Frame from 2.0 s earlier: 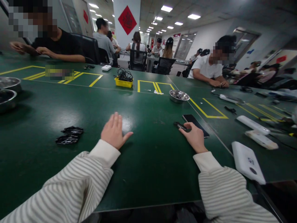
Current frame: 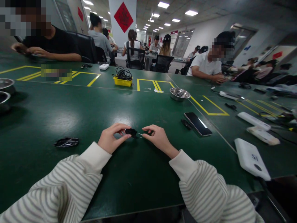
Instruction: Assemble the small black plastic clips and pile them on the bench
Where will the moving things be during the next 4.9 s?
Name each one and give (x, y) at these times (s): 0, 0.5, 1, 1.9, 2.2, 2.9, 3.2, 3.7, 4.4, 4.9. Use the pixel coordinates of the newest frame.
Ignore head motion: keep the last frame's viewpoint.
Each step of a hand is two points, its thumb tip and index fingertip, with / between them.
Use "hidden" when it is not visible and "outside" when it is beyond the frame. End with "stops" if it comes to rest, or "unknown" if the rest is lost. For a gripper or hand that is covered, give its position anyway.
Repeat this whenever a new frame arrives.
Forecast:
small black plastic clip: (132, 133) (136, 149) (133, 147) (134, 146) (134, 147) (136, 147) (137, 147) (136, 146) (135, 145) (136, 143)
left hand: (131, 136)/(131, 129) (132, 151)/(136, 141) (132, 151)/(138, 142) (133, 150)/(140, 141) (134, 151)/(140, 143) (134, 151)/(139, 145) (134, 150)/(139, 145) (133, 149)/(138, 143) stops
right hand: (143, 135)/(142, 130) (148, 137)/(147, 138) (142, 142)/(141, 143) (137, 147)/(137, 148) (137, 147)/(136, 148) (142, 134)/(141, 133) (145, 135)/(144, 136) (146, 136)/(145, 137) (138, 145)/(137, 146) (140, 142)/(140, 143)

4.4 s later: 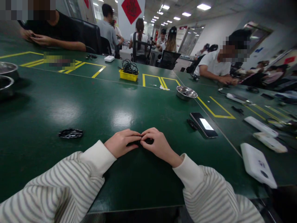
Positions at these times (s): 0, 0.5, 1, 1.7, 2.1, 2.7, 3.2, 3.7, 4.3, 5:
small black plastic clip: (140, 142) (142, 140) (141, 140) (141, 140) (141, 140) (141, 139) (155, 136) (181, 132) (191, 128) (191, 128)
small black plastic clip: (71, 133) (71, 133) (71, 133) (71, 133) (71, 133) (71, 133) (71, 133) (71, 133) (80, 130) (142, 129)
left hand: (138, 145)/(142, 140) (137, 145)/(142, 140) (137, 145)/(141, 139) (137, 145)/(141, 139) (137, 145)/(141, 140) (137, 143)/(141, 138) (152, 139)/(155, 135) (155, 140)/(162, 129) (87, 136)/(87, 119) (133, 133)/(141, 120)
right hand: (142, 142)/(141, 143) (145, 138)/(145, 139) (154, 139)/(154, 140) (145, 141)/(144, 143) (144, 141)/(143, 143) (144, 145)/(142, 141) (158, 140)/(156, 137) (180, 135)/(182, 131) (174, 132)/(174, 126) (144, 134)/(144, 123)

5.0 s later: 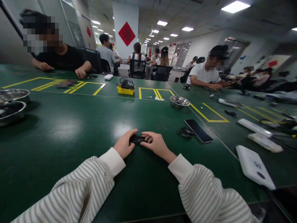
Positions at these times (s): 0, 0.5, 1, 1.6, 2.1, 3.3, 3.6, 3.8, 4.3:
small black plastic clip: (139, 139) (140, 135) (135, 132) (133, 139) (136, 148) (137, 150) (137, 150) (137, 150) (142, 152)
left hand: (132, 143)/(138, 131) (139, 136)/(140, 127) (137, 137)/(138, 125) (132, 140)/(138, 136) (135, 152)/(138, 142) (137, 153)/(142, 146) (137, 154)/(141, 147) (137, 155)/(141, 148) (139, 156)/(144, 150)
right hand: (141, 144)/(142, 134) (141, 143)/(142, 134) (143, 144)/(142, 136) (150, 144)/(149, 145) (146, 144)/(145, 145) (139, 151)/(138, 152) (139, 151)/(138, 151) (139, 151)/(138, 152) (145, 139)/(143, 137)

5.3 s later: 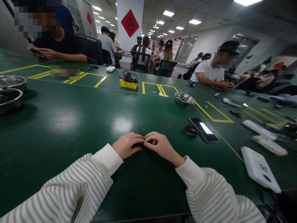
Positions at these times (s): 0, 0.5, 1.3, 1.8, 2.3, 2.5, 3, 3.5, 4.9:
small black plastic clip: (142, 144) (142, 145) (144, 144) (144, 144) (144, 143) (144, 143) (144, 143) (144, 142) (193, 141)
left hand: (141, 147)/(146, 142) (141, 148)/(145, 142) (141, 147)/(145, 142) (141, 147)/(145, 142) (140, 147)/(145, 142) (140, 147)/(145, 142) (140, 147)/(144, 142) (140, 145)/(144, 140) (160, 154)/(166, 145)
right hand: (146, 144)/(144, 145) (146, 144)/(144, 145) (152, 137)/(151, 138) (154, 139)/(154, 140) (147, 143)/(146, 145) (147, 143)/(146, 145) (146, 143)/(146, 144) (147, 146)/(145, 143) (200, 133)/(199, 134)

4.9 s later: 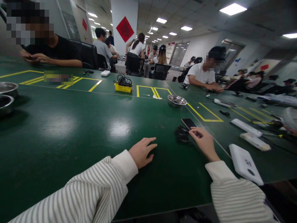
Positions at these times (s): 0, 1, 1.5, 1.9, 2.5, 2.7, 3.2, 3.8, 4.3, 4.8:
small black plastic clip: (187, 126) (131, 139) (134, 136) (136, 138) (131, 147) (131, 148) (130, 148) (131, 148) (131, 149) (134, 149)
left hand: (152, 154)/(158, 145) (130, 143)/(134, 135) (133, 140)/(133, 132) (132, 142)/(136, 135) (129, 151)/(132, 141) (130, 152)/(134, 143) (132, 155)/(135, 145) (131, 154)/(137, 143) (130, 153)/(136, 146) (130, 154)/(136, 148)
right hand: (190, 133)/(190, 134) (135, 141)/(133, 138) (138, 143)/(137, 135) (140, 143)/(138, 135) (150, 139)/(148, 140) (148, 142)/(147, 142) (134, 149)/(132, 149) (135, 150)/(133, 151) (134, 150)/(133, 150) (141, 141)/(140, 142)

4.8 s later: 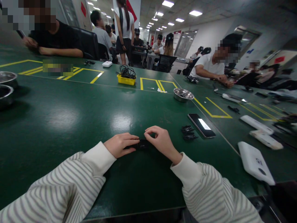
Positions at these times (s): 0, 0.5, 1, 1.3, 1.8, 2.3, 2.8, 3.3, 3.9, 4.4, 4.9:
right hand: (145, 136)/(144, 137) (154, 140)/(153, 140) (142, 143)/(141, 144) (142, 144)/(141, 145) (141, 145)/(140, 146) (147, 135)/(146, 134) (151, 137)/(150, 138) (153, 139)/(152, 138) (151, 146)/(151, 147) (143, 142)/(142, 144) (142, 143)/(141, 144)

